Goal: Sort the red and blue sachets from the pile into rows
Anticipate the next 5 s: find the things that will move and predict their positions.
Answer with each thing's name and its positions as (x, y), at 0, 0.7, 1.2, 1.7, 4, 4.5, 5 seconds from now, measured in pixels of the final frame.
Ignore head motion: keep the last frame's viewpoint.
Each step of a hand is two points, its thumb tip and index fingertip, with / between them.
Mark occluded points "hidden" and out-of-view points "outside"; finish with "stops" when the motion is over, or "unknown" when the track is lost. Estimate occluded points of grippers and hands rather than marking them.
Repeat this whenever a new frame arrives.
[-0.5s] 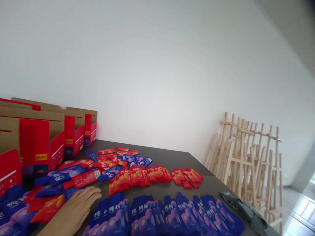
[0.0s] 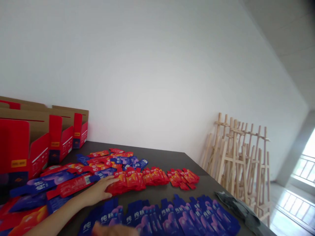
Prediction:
blue sachet: hidden hidden (87, 195) (80, 213) (103, 229) (97, 215) (97, 215)
left hand: (109, 195)/(119, 180) (98, 178)/(105, 173) (83, 185)/(88, 182) (85, 210)/(87, 214) (97, 229)/(107, 214) unknown
right hand: (116, 219)/(107, 207) (111, 192)/(122, 176) (92, 208)/(101, 178) (89, 226)/(85, 210) outside/(113, 216) (167, 228)/(166, 199) (195, 221)/(193, 197)

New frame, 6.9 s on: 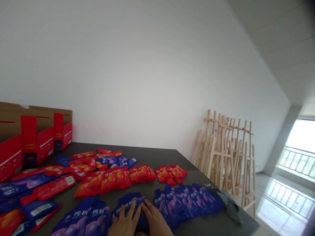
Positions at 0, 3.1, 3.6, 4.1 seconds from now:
red sachet: (55, 187) (69, 195) (58, 211) outside
left hand: (128, 235)/(142, 206) (60, 210)/(68, 195) unknown

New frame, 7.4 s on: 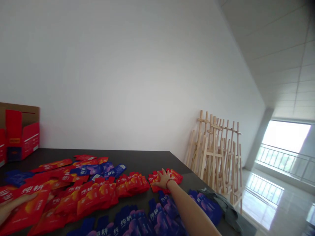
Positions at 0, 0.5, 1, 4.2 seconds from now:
red sachet: hidden hidden (41, 220) (111, 193)

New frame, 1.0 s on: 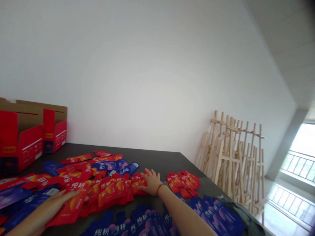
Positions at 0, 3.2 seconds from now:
red sachet: (69, 206) (126, 190)
right hand: (140, 188)/(142, 174) (80, 217)/(90, 202)

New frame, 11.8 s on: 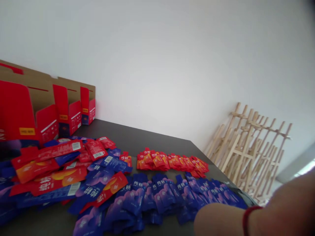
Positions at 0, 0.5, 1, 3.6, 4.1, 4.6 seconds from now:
red sachet: hidden hidden hidden (114, 167) (117, 172) (137, 156)

